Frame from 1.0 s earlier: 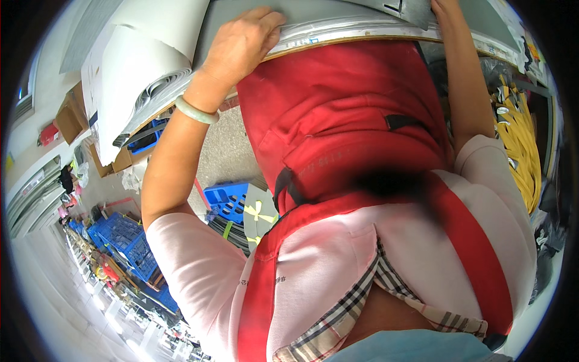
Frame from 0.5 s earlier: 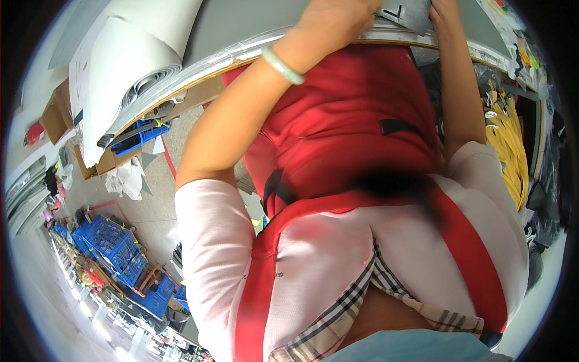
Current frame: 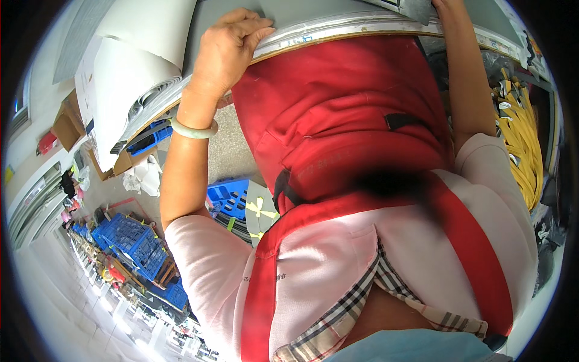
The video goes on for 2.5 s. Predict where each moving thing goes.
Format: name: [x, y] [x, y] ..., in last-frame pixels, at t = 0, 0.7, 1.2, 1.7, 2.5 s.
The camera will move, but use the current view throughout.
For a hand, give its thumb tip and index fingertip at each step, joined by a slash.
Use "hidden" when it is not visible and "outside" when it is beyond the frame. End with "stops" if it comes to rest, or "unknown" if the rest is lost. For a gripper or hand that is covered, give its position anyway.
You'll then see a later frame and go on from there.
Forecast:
gray marking template with slots: [404, 7] [408, 7] [409, 6] outside outside
left hand: [265, 29]/[266, 20] [269, 31]/[272, 25] [275, 28]/[271, 27] [289, 20]/[295, 9] [403, 6]/outside

